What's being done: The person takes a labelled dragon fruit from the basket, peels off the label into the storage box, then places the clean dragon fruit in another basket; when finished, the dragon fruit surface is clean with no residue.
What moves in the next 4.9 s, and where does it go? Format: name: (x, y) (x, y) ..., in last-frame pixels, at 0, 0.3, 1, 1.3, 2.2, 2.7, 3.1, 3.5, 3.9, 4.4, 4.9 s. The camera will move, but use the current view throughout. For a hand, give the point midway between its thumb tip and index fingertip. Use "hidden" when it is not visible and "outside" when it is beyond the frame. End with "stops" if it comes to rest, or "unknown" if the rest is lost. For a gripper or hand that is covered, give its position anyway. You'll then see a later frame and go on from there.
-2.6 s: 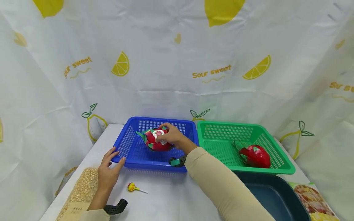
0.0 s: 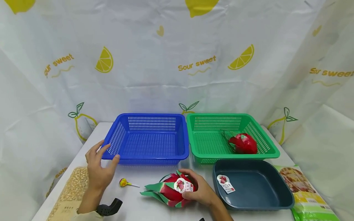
white and red fruit label: (183, 186) (183, 186) (183, 186) (183, 185) (184, 186) (184, 186) (183, 186) (184, 187) (184, 187) (192, 184) (222, 172)
left hand: (118, 150) (141, 163) (171, 184) (175, 187) (178, 189) stops
right hand: (185, 182) (185, 183) (185, 183) (185, 182) (188, 166) (182, 171) (180, 181) (181, 184) (183, 183) (192, 178) (227, 165)

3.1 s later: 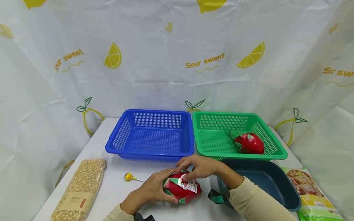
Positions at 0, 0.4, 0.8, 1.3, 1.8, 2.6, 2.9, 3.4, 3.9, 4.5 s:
white and red fruit label: (188, 184) (188, 184) (189, 184) (197, 182) (227, 171) (246, 181) (244, 182) stops
right hand: (184, 178) (185, 181) (188, 180) (197, 175) (232, 164) (256, 179) (253, 180) (249, 181) (253, 175) (278, 152)

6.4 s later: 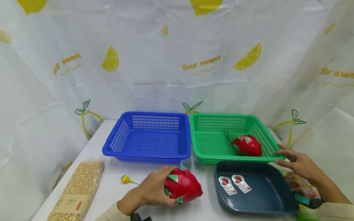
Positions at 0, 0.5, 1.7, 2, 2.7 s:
red dragon fruit: (182, 185) (198, 152) (221, 145) (219, 147) (217, 147)
left hand: (183, 185) (198, 151) (223, 143) (222, 145) (216, 134)

